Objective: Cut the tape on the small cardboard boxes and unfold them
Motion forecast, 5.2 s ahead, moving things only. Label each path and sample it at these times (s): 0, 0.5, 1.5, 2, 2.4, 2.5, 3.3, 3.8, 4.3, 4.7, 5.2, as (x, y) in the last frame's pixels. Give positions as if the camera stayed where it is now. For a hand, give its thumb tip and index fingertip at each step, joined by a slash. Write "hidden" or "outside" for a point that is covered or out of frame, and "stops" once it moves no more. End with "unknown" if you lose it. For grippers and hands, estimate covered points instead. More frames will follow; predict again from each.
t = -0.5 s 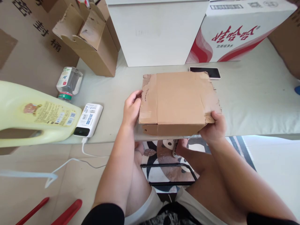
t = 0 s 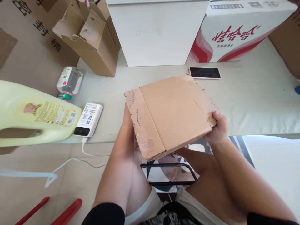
small brown cardboard box: (171, 116) (158, 97) (264, 80) (279, 8) outside stops
small brown cardboard box: (91, 43) (91, 43) (91, 43) (91, 43) (91, 43) (91, 43) (99, 49) (149, 117) (157, 109) (173, 107) (171, 113)
right hand: (214, 110)/(199, 111) (206, 104)/(206, 101) (266, 110)/(278, 119) unknown

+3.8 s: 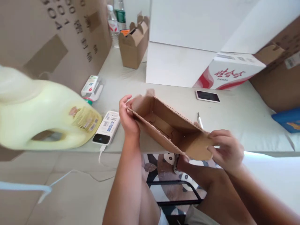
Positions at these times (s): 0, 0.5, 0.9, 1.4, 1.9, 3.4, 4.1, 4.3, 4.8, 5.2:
small brown cardboard box: (168, 128) (176, 121) (187, 120) (184, 126) (175, 109) (176, 128) (190, 120) stops
white utility knife: (200, 122) (200, 122) (200, 122) (200, 122) (200, 122) (201, 123) (230, 123) (227, 130) (239, 135) (246, 147)
right hand: (206, 140)/(210, 143) (221, 135)/(227, 120) (235, 128)/(236, 117) (234, 134)/(230, 128) (224, 129)/(209, 122) (209, 128)/(205, 128) (245, 132)/(237, 128) (244, 135)/(240, 129) (251, 138)/(248, 135) (250, 150)/(250, 145)

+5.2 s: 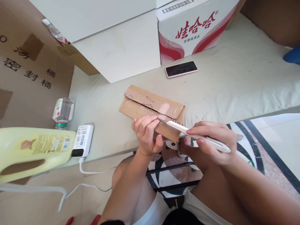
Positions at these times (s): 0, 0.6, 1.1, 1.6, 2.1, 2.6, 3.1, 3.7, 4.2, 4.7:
small brown cardboard box: (152, 111) (153, 112) (154, 111) (156, 112) (152, 110) (134, 107) (138, 102) (144, 100) (152, 106) (142, 119)
white utility knife: (195, 134) (194, 132) (191, 131) (216, 124) (188, 98) stops
left hand: (160, 135)/(160, 121) (161, 135)/(161, 121) (161, 135)/(163, 121) (161, 135)/(162, 121) (149, 129)/(155, 120) (98, 119)/(114, 113) (114, 117)/(114, 113) (112, 118)/(122, 112) (121, 119)/(126, 119) (105, 113)/(115, 110)
right hand: (196, 139)/(186, 136) (191, 135)/(184, 135) (195, 135)/(187, 136) (217, 125)/(207, 125) (185, 112)/(185, 105) (166, 127)/(161, 122) (166, 127)/(167, 115) (165, 119)/(164, 105) (187, 102)/(181, 108) (185, 104)/(185, 105)

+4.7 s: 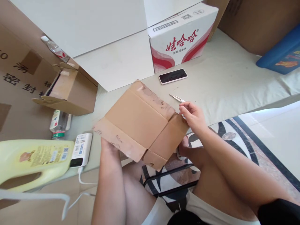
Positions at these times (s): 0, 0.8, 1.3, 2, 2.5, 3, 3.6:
small brown cardboard box: (141, 124) (140, 123) (270, 65) (225, 18) stops
small brown cardboard box: (73, 91) (73, 91) (73, 91) (73, 91) (77, 104) (120, 114) (147, 131)
left hand: (105, 120)/(115, 117) (103, 120)/(108, 118) (92, 125)/(106, 121) (90, 126)/(102, 121) (73, 138)/(78, 138) (41, 163)/(45, 156) (88, 137)/(98, 116)
right hand: (178, 107)/(179, 108) (162, 133)/(166, 130) (259, 95)/(268, 99) (194, 85)/(193, 82) (67, 124)/(60, 123) (109, 127)/(99, 122) (168, 144)/(170, 150)

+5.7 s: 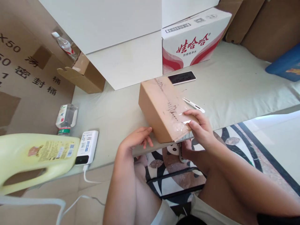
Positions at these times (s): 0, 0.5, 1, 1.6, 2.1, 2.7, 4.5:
small brown cardboard box: (164, 109) (152, 119) (153, 118) (152, 119) (152, 119) (153, 119) (149, 112)
white utility knife: (194, 106) (194, 106) (188, 103) (199, 122) (191, 160) (187, 166) (173, 117)
left hand: (155, 127)/(154, 135) (142, 118)/(138, 111) (139, 117)/(139, 111) (141, 119)/(140, 111) (141, 120)/(139, 111) (140, 119)/(140, 111) (133, 116)/(131, 115)
right hand: (188, 121)/(182, 115) (178, 128)/(171, 125) (189, 113)/(187, 107) (207, 131)/(197, 122) (192, 156)/(188, 163) (186, 158)/(183, 166) (178, 129)/(172, 119)

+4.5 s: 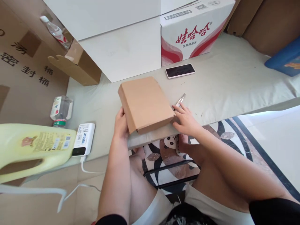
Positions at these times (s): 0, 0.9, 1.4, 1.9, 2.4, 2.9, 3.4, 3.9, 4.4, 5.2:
small brown cardboard box: (145, 104) (148, 106) (153, 106) (141, 113) (137, 95) (202, 86) outside (227, 25) stops
small brown cardboard box: (79, 65) (79, 65) (79, 65) (79, 65) (79, 65) (79, 65) (79, 65) (79, 65) (79, 65) (105, 104)
right hand: (175, 122)/(169, 112) (169, 131)/(168, 116) (183, 106)/(180, 109) (192, 99)/(188, 98) (173, 116)/(175, 119) (228, 121)/(227, 128) (271, 47)/(271, 44) (242, 65)/(243, 63) (98, 87)/(94, 85) (110, 109)/(115, 98)

